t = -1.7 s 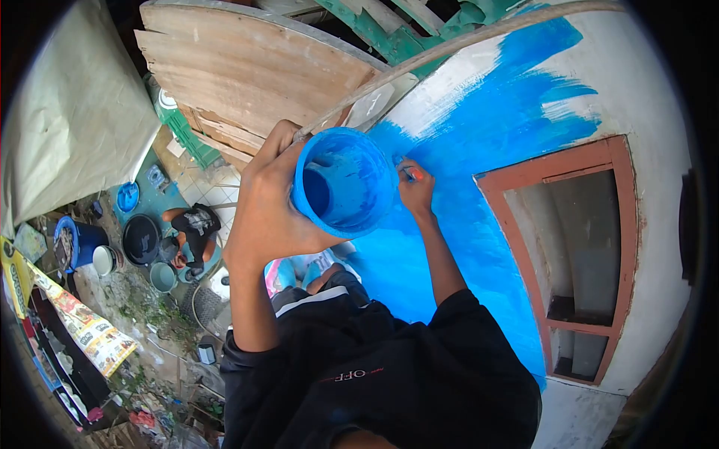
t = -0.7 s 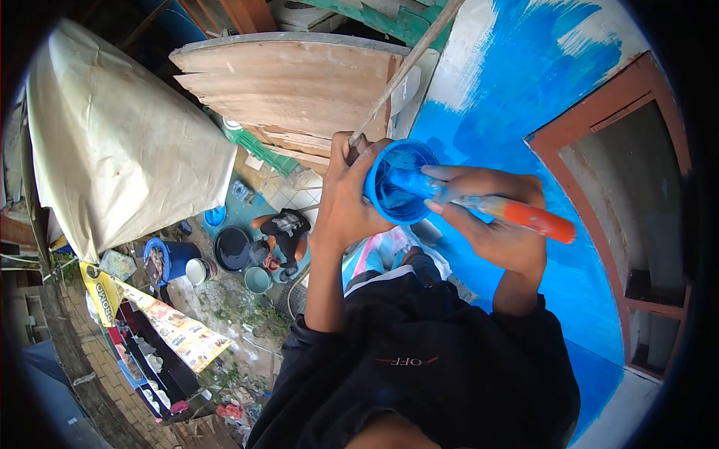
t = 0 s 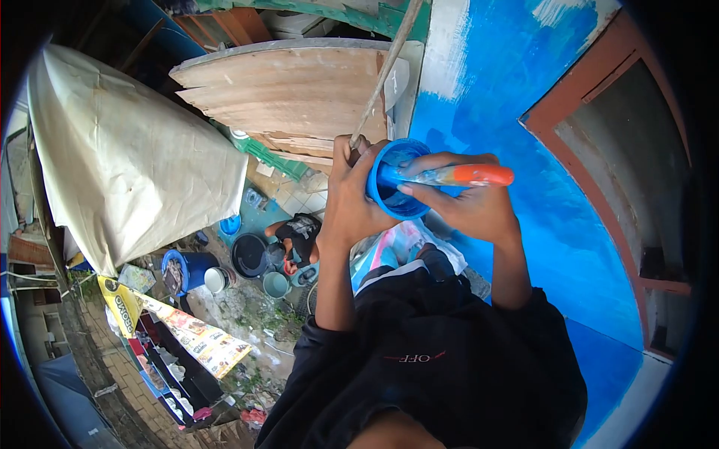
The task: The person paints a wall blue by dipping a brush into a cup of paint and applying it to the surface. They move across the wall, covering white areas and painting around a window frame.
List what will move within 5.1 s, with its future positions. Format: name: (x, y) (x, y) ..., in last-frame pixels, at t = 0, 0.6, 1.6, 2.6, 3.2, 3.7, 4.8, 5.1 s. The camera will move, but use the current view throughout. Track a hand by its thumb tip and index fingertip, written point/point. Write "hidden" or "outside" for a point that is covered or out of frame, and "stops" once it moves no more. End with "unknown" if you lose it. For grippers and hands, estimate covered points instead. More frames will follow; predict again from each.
blue plastic paint cup: (400, 181) (404, 180) (420, 190) (415, 175) (406, 167) (388, 161) (364, 164) (364, 167)
paintbrush with orange-tipped handle: (436, 176) (476, 166) (439, 184) (477, 171) (513, 146) (627, 41) outside outside
left hand: (408, 198)/(394, 146) (418, 205)/(405, 148) (426, 210)/(423, 161) (431, 199)/(420, 149) (425, 195)/(405, 151) (414, 189)/(390, 144) (387, 190)/(354, 144) (385, 192)/(357, 140)
right hand: (409, 191)/(413, 174) (476, 158)/(483, 149) (421, 199)/(425, 188) (496, 170)/(489, 161) (534, 153)/(528, 144) unknown

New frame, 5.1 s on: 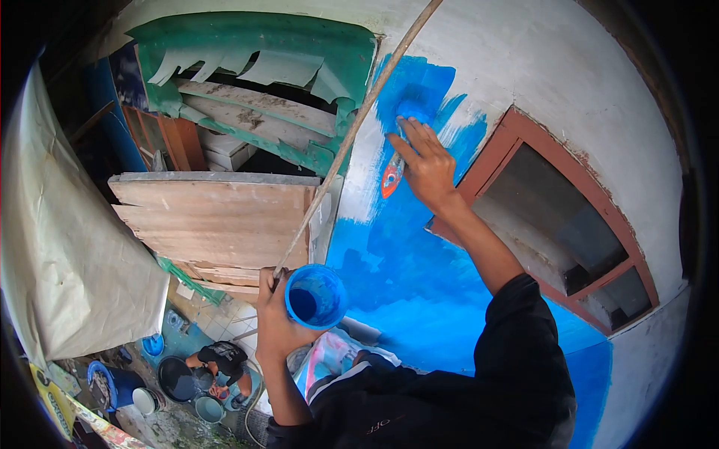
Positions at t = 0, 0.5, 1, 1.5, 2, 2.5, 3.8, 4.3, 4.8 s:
blue plastic paint cup: (315, 297) (299, 291) (297, 286) (302, 284) (296, 288) (303, 286) (304, 290) (309, 294) (314, 293)
paintbrush with orange-tipped handle: (406, 136) (413, 147) (391, 198) (465, 128) (406, 207) (465, 174) (465, 134) (450, 147) (460, 137)
left hand: (333, 315)/(307, 276) (322, 308)/(292, 276) (320, 303)/(287, 273) (322, 301)/(293, 267) (319, 304)/(286, 270) (324, 303)/(295, 272) (327, 306)/(298, 276) (332, 307)/(303, 284) (337, 311)/(308, 282)
right hand: (409, 150)/(392, 136) (418, 156)/(400, 141) (395, 207)/(383, 198) (461, 125)/(449, 112) (407, 217)/(397, 206) (463, 187)/(456, 179) (467, 141)/(457, 130) (454, 160)/(444, 145) (457, 152)/(451, 137)

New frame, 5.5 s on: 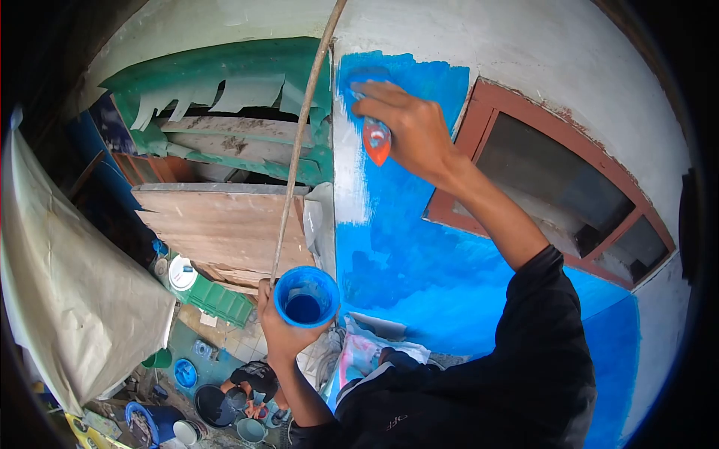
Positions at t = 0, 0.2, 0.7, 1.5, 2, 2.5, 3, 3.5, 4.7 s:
blue plastic paint cup: (306, 297) (295, 300) (294, 303) (300, 295) (300, 291) (300, 288) (301, 286) (305, 283) (292, 270)
paintbrush with orange-tipped handle: (370, 110) (351, 90) (353, 89) (355, 86) (360, 87) (366, 79) (368, 74) (391, 74) (487, 102)
left hand: (332, 310)/(298, 289) (323, 312)/(285, 292) (322, 312)/(283, 296) (331, 305)/(293, 288) (326, 302)/(286, 280) (328, 298)/(292, 282) (328, 296)/(292, 282) (333, 292)/(298, 278) (318, 277)/(282, 258)
right hand: (380, 126)/(363, 114) (359, 102)/(340, 87) (357, 101)/(342, 90) (358, 97)/(346, 84) (358, 93)/(348, 85) (366, 87)/(351, 79) (376, 82)/(356, 71) (391, 85)/(379, 72) (489, 114)/(476, 92)

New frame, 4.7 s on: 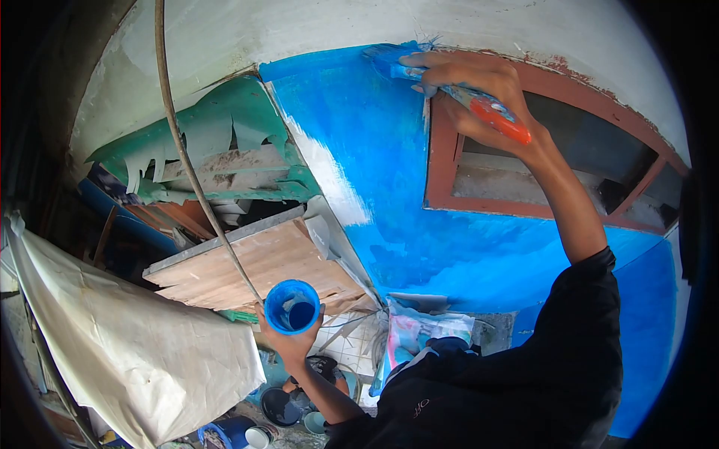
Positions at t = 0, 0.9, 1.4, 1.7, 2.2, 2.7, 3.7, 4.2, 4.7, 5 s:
blue plastic paint cup: (292, 308) (299, 308) (298, 310) (302, 312) (301, 311) (303, 309) (304, 317) stops
paintbrush with orange-tipped handle: (444, 88) (485, 132) (469, 78) (427, 112) (447, 78) (418, 101) (315, 88) (385, 74) (301, 89) (312, 82)
left hand: (318, 307)/(280, 299) (329, 309)/(289, 304) (325, 312)/(277, 301) (328, 314)/(294, 307) (328, 314)/(293, 305) (329, 313)/(296, 303) (329, 322)/(295, 310) stops
right hand: (452, 101)/(424, 79) (486, 140)/(482, 139) (475, 93)/(454, 78) (415, 116)/(409, 117) (443, 87)/(431, 82) (416, 106)/(394, 102) (322, 96)/(297, 100) (381, 82)/(367, 83) (304, 96)/(277, 98) (321, 87)/(303, 92)

